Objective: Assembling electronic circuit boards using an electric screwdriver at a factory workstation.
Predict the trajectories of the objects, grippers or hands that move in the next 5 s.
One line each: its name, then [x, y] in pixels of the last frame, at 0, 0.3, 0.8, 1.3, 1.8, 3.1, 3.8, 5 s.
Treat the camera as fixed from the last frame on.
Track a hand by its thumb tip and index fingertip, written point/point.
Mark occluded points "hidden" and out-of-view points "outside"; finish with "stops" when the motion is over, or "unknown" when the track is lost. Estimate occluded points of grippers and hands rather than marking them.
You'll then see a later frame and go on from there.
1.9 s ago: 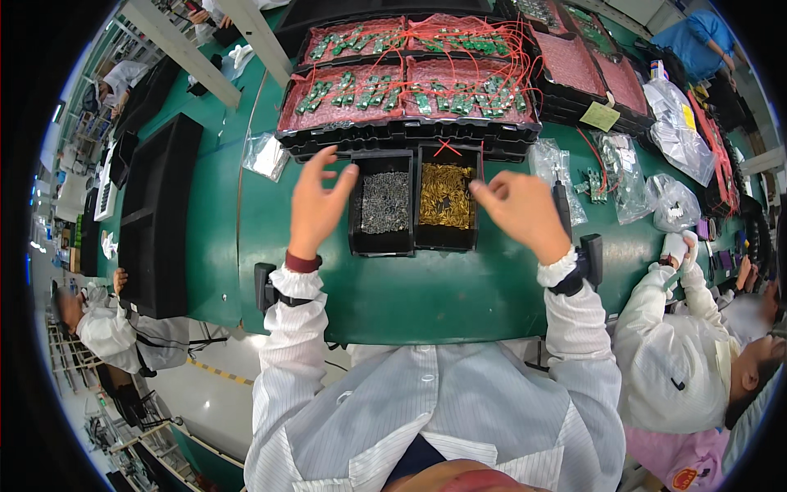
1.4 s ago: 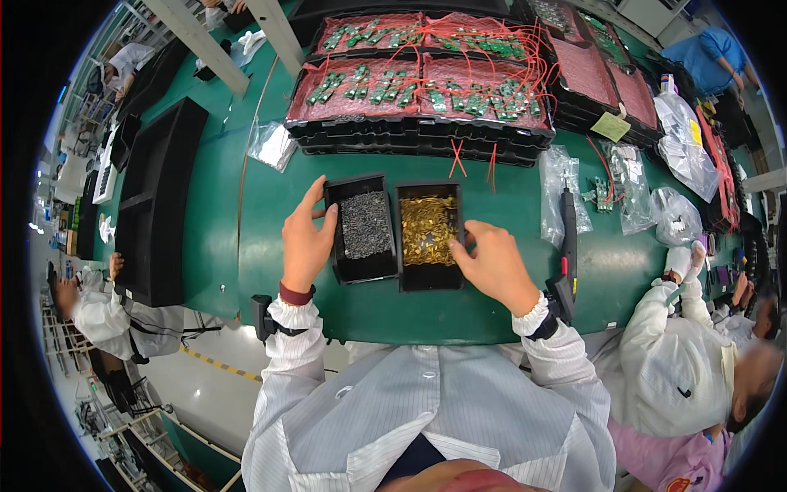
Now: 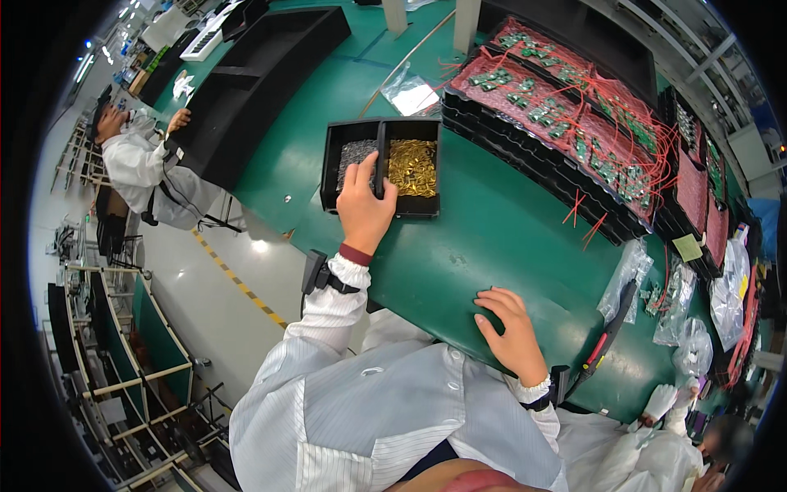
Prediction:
black bin of silver screws: [352, 166] [349, 164] [449, 202] [512, 249] [517, 263] [517, 272] stops
black bin of gold screws: [412, 167] [409, 164] [502, 231] [549, 289] [551, 301] [561, 308] stops
black and red electric screwdriver: [611, 327] [611, 327] [611, 327] [611, 325] [599, 342] [449, 305] [447, 303] [441, 303]
bunch of green circuit boards with red wires: [654, 299] [654, 299] [654, 299] [654, 299] [654, 299] [654, 299] [654, 299] [630, 310]
left hand: [385, 180]/[375, 153] [381, 178]/[373, 153] [469, 237]/[474, 207] [520, 292]/[543, 274] [526, 316]/[529, 304] [423, 277]/[442, 275] [428, 278]/[445, 280] [428, 280]/[443, 286]
right hand: [480, 320]/[480, 304] [477, 319]/[477, 306] [510, 304]/[518, 289] [600, 326]/[613, 330] [586, 350]/[606, 345] [657, 291]/[661, 301] [647, 299]/[663, 293] [647, 297]/[645, 303]

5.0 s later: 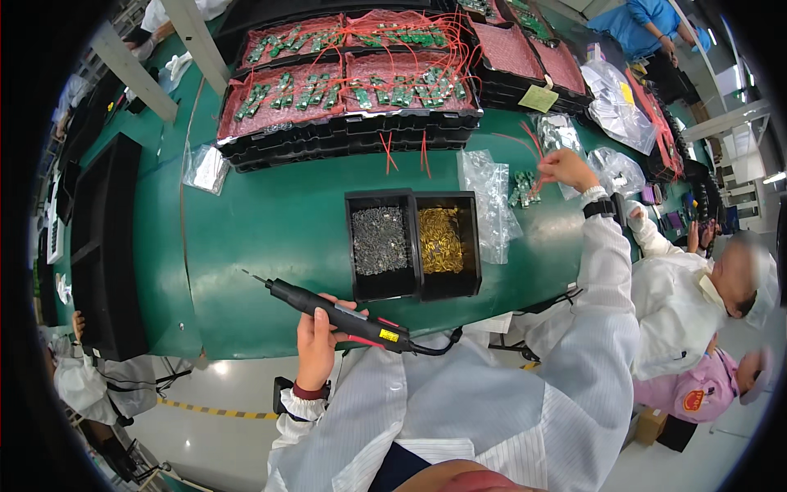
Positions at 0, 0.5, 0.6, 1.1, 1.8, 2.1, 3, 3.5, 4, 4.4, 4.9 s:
black and red electric screwdriver: [338, 316] [343, 312] [344, 314] [337, 318] [344, 315] [345, 311] [346, 310] [331, 335] [545, 278] [541, 269] [557, 287]
bunch of green circuit boards with red wires: [525, 188] [522, 186] [520, 189] [520, 182] [549, 172] [490, 83] [250, 101] [263, 102] stops
empty clear plastic bag: [489, 203] [489, 203] [489, 203] [489, 203] [489, 203] [489, 203] [489, 203] [489, 203] [489, 203] [489, 203] [464, 183]
left hand: [315, 306]/[334, 299] [318, 304]/[335, 298] [320, 307]/[337, 301] [316, 309]/[333, 301] [321, 307]/[340, 301] [324, 304]/[341, 296] [333, 307]/[350, 296] [337, 350]/[343, 318] [427, 258]/[404, 264] [468, 235]/[448, 235] [494, 227]/[487, 211]
right hand: [536, 166]/[539, 171] [519, 161]/[523, 163] [519, 165]/[521, 165] [513, 162]/[518, 160] [564, 159]/[566, 161] [507, 28]/[515, 37] [268, 70]/[274, 66] [380, 370]/[364, 310] [523, 315]/[529, 307] [529, 290]/[528, 291] [545, 312]/[539, 305]

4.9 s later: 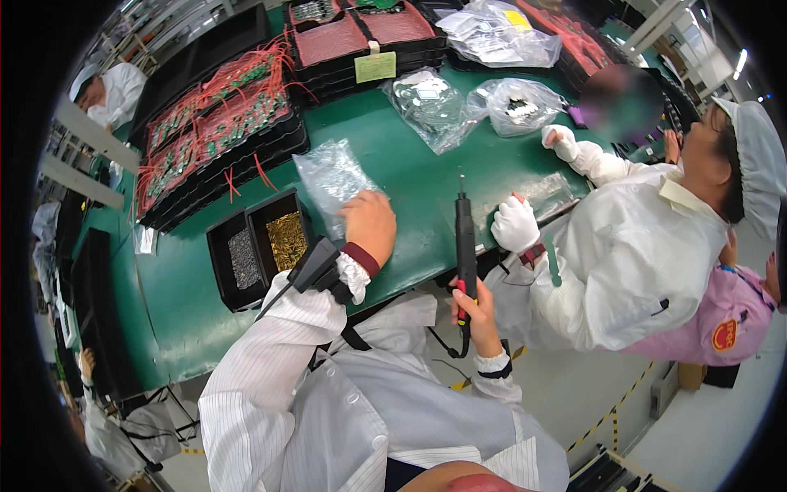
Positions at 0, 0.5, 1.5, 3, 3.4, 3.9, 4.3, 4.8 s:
black bin of silver screws: [237, 261] [237, 261] [237, 261] [245, 256] [341, 173] [350, 161] [361, 156] [371, 143]
black bin of gold screws: [284, 237] [284, 237] [284, 237] [300, 244] [406, 184] [408, 175] [424, 168] [422, 126]
black and red electric screwdriver: [466, 258] [463, 252] [430, 241] [420, 218] [468, 237] [356, 260] [242, 306] [248, 280]
empty clear plastic bag: [336, 182] [380, 199] [224, 89] [319, 33] stops
left hand: [379, 214]/[366, 201] [360, 221]/[374, 195] [180, 128]/[181, 104] [296, 268]/[288, 250] [396, 188]/[386, 167] [370, 275]/[372, 251] [238, 298]/[250, 293] [251, 275]/[254, 285]
right hand: [455, 292]/[452, 285] [454, 284]/[452, 277] [429, 273]/[425, 268] [421, 247]/[419, 244] [458, 268]/[457, 262] [361, 313]/[370, 283] [391, 171]/[411, 150] [409, 127]/[413, 108]

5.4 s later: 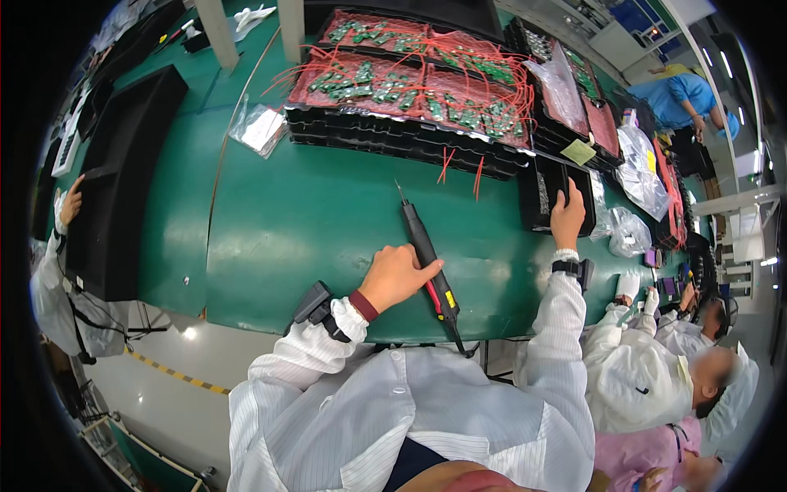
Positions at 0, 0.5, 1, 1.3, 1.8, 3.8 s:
black and red electric screwdriver: [429, 261] [480, 271] stops
left hand: [439, 264]/[413, 273] [489, 271]/[460, 275] [480, 273]/[461, 278] [486, 277]/[468, 281] [482, 283]/[466, 287] [489, 265]/[477, 270]
right hand: [561, 191]/[569, 178] [552, 188]/[563, 174] [576, 94]/[581, 89] [576, 81]/[573, 76] [577, 71]/[577, 68] unknown

